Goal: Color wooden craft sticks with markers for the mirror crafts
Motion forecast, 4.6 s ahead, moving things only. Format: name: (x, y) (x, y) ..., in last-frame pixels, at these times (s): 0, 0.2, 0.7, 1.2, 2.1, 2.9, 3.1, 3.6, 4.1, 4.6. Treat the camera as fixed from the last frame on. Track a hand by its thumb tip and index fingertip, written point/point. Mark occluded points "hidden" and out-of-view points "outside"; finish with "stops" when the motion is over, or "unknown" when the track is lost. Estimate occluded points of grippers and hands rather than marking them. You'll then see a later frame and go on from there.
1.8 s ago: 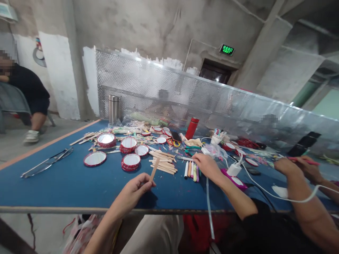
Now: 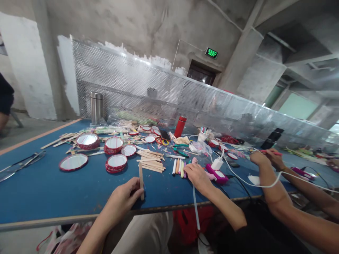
purple marker: (185, 171) (188, 173) (194, 176) (204, 181) (210, 179) (204, 165) (203, 170) (169, 176) (166, 178) (157, 183)
right hand: (187, 171)/(184, 172) (185, 168)/(182, 170) (183, 164)/(179, 165) (199, 181)/(196, 176) (210, 184)/(203, 177) (203, 167)/(198, 162) (197, 173)/(197, 163) (163, 168)/(163, 169) (167, 174)/(158, 175) (154, 181)/(147, 183)

